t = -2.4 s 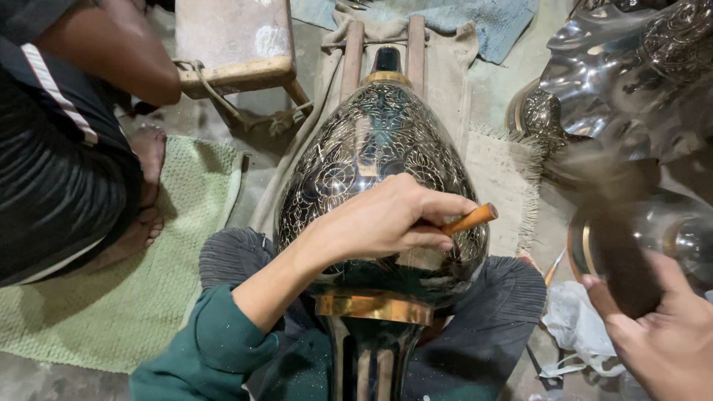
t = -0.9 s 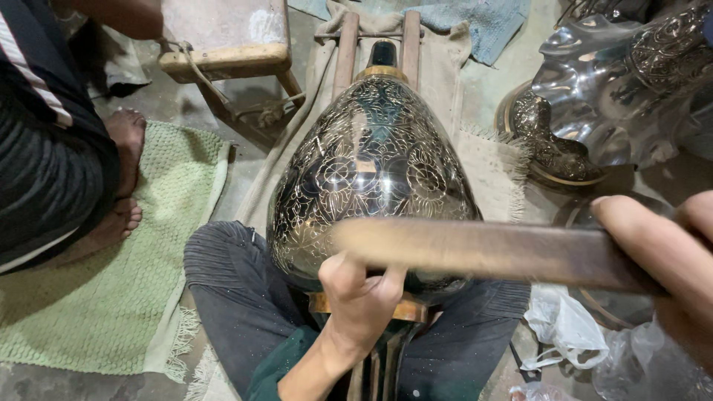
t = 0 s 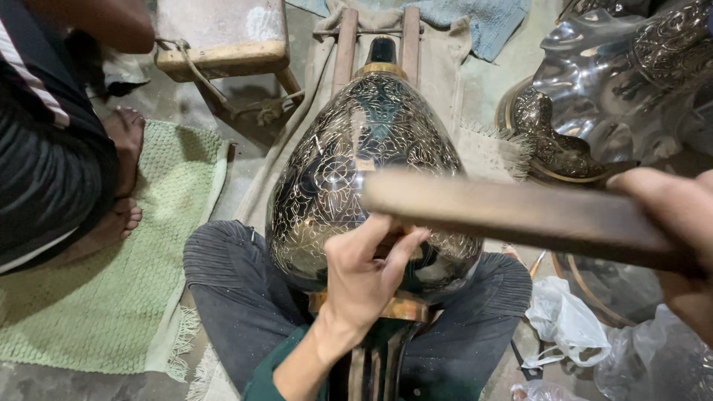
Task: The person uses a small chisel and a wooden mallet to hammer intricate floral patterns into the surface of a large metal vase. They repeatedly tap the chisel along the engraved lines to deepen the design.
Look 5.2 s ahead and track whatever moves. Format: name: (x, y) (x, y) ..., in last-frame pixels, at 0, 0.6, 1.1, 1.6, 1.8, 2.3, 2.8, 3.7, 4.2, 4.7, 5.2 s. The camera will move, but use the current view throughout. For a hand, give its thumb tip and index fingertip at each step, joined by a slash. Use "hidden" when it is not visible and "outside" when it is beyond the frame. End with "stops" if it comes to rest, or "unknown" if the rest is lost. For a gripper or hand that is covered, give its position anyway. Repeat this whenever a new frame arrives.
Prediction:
small chisel with orange handle: (394, 228) (457, 229) (449, 202) (457, 217) (457, 220) (426, 217) (431, 223) (387, 256) (363, 273) (379, 252) (419, 237)
flat wooden mallet stick: (529, 217) (587, 260) (547, 273) (595, 225) (589, 236) (542, 246) (558, 233) (505, 270) (483, 256) (454, 293) (552, 233)
left hand: (417, 234)/(411, 216) (453, 255)/(457, 233) (452, 230)/(476, 180) (451, 243)/(471, 207) (450, 245)/(472, 208) (426, 239)/(447, 189) (424, 243)/(445, 198) (397, 253)/(383, 245) (396, 254)/(374, 249) (392, 276)/(387, 254) (432, 245)/(427, 232)
right hand: (626, 238)/(602, 188) (602, 306)/(626, 261) (549, 324)/(566, 279) (591, 286)/(606, 251) (594, 288)/(610, 256) (578, 311)/(581, 255) (627, 293)/(616, 229) (616, 279)/(593, 222) (604, 272)/(580, 224) (609, 289)/(579, 226) (632, 286)/(617, 225)

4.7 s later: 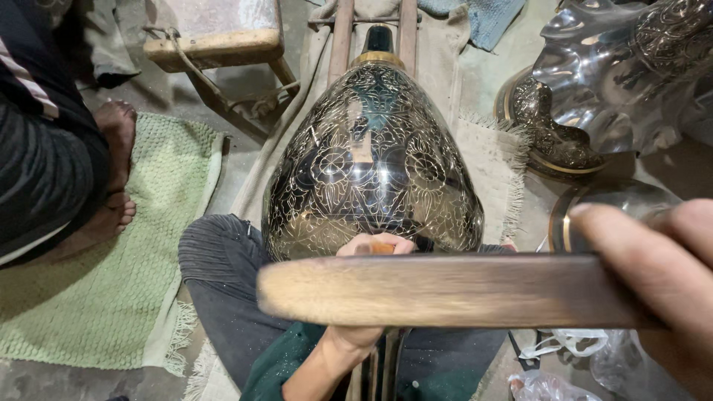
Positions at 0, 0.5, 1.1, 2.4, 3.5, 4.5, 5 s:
small chisel with orange handle: (381, 248) (422, 233) (465, 250) (394, 236) (445, 248) hidden hidden
flat wooden mallet stick: (457, 291) (555, 230) (606, 302) (531, 245) (566, 268) (524, 280) (520, 290)
left hand: (394, 273)/(389, 250) (435, 242)/(431, 228) (452, 270)/(481, 245) (417, 245)/(402, 221) (434, 267)/(450, 245) (426, 267)/(431, 254) (415, 272)/(422, 259)
right hand: (615, 288)/(586, 224) (635, 284)/(622, 223) (578, 345)/(597, 303) (583, 295)/(582, 245) (611, 308)/(625, 251) (613, 324)/(605, 265) (621, 336)/(607, 275)

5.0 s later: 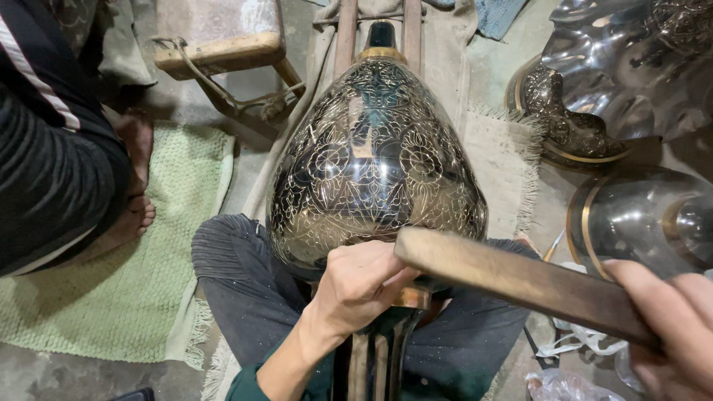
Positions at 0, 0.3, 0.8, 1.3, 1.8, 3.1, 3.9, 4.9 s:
small chisel with orange handle: hidden hidden (357, 183) (368, 178) (424, 244) (387, 188) (453, 219) (439, 213)
flat wooden mallet stick: (528, 285) (530, 295) (532, 289) (529, 287) (518, 283) (596, 267) (614, 302) (571, 240)
left hand: (411, 268)/(415, 256) (409, 255)/(404, 248) (378, 202)/(366, 157) (384, 203)/(380, 159) (432, 262)/(442, 232) (405, 206)/(386, 161) (444, 241)/(487, 201) (433, 234)/(454, 192)
right hand: (639, 332)/(620, 267) (617, 338)/(606, 274) (508, 331)/(535, 309) (504, 331)/(531, 309) (499, 328)/(530, 298) (553, 314)/(583, 290) (549, 320)/(590, 293) (626, 292)/(637, 241)

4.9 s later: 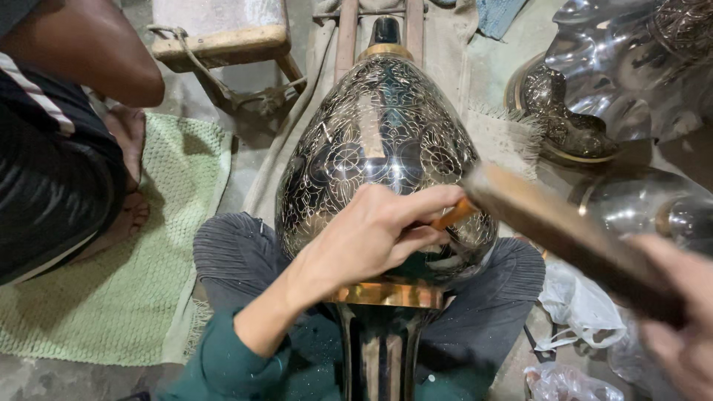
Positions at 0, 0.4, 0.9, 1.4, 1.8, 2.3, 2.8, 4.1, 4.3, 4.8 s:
small chisel with orange handle: (448, 217) (425, 220) (435, 211) (448, 221) (467, 252) (472, 278) (486, 258) (427, 203) (448, 219) (467, 247)
flat wooden mallet stick: (574, 242) (601, 190) (545, 251) (618, 242) (606, 326) (526, 330) (530, 338) (584, 267) (529, 271) (615, 314)
left hand: (442, 237)/(464, 196) (426, 234)/(434, 197) (434, 233)/(451, 184) (440, 245)/(460, 204) (450, 263)/(492, 240) (444, 284)/(491, 280) (459, 266)/(515, 258) (432, 227)/(450, 196) (440, 241)/(472, 203) (450, 262)/(491, 241)
right hand: (629, 293)/(640, 243) (636, 258)/(626, 204) (593, 306)/(592, 251) (627, 323)/(608, 254) (578, 347)/(614, 311) (505, 367)/(526, 339) (501, 354)/(522, 335) (597, 329)/(601, 264) (550, 332)/(563, 275) (554, 319)/(573, 311)

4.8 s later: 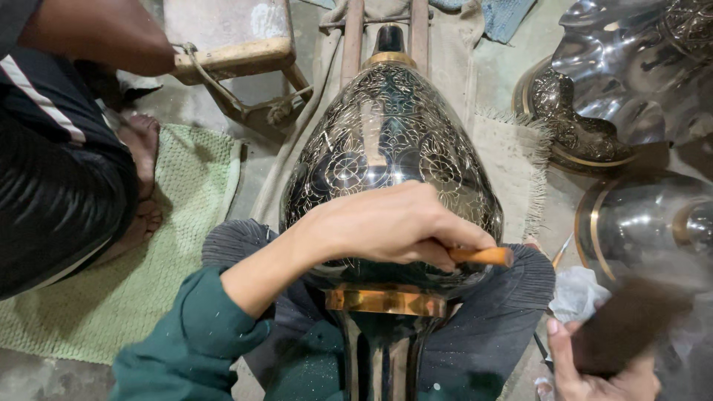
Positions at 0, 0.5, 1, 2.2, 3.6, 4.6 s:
small chisel with orange handle: (470, 256) (469, 275) (461, 209) (480, 254) (419, 212) (418, 209)
flat wooden mallet stick: (626, 323) (569, 347) (528, 279) (586, 332) (549, 181) (543, 188)
left hand: (453, 271)/(495, 250) (437, 282)/(485, 271) (461, 237)/(485, 177) (460, 272)/(514, 250) (430, 228)/(420, 189) (432, 226)/(424, 187)
right hand: (562, 328)/(582, 320) (547, 355)/(572, 335) (543, 328)/(565, 278) (545, 341)/(587, 313) (647, 246)/(612, 144) (683, 235)/(628, 149)

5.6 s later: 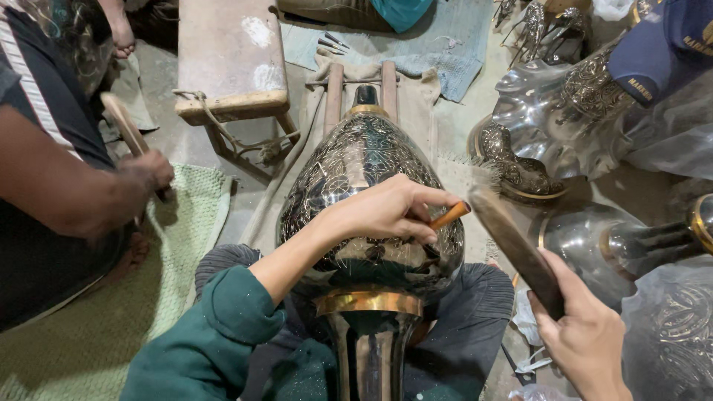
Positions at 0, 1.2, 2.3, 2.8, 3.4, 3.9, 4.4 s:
small chisel with orange handle: (443, 219) (456, 269) (450, 248) (442, 251) (305, 144) (255, 184) (250, 192)
flat wooden mallet stick: (519, 252) (504, 320) (534, 316) (542, 314) (526, 294) (471, 257) (500, 259)
left hand: (435, 241)/(467, 199) (428, 275)/(480, 272) (428, 264)/(467, 241) (423, 267)/(461, 244) (323, 161)/(314, 142) (266, 183)/(254, 178) (261, 188)/(246, 184)
right hand: (528, 291)/(557, 248) (496, 341)/(534, 328) (514, 339)/(544, 302) (512, 336)/(550, 304) (494, 316)/(503, 302) (471, 244)/(452, 246) (481, 266)/(481, 264)

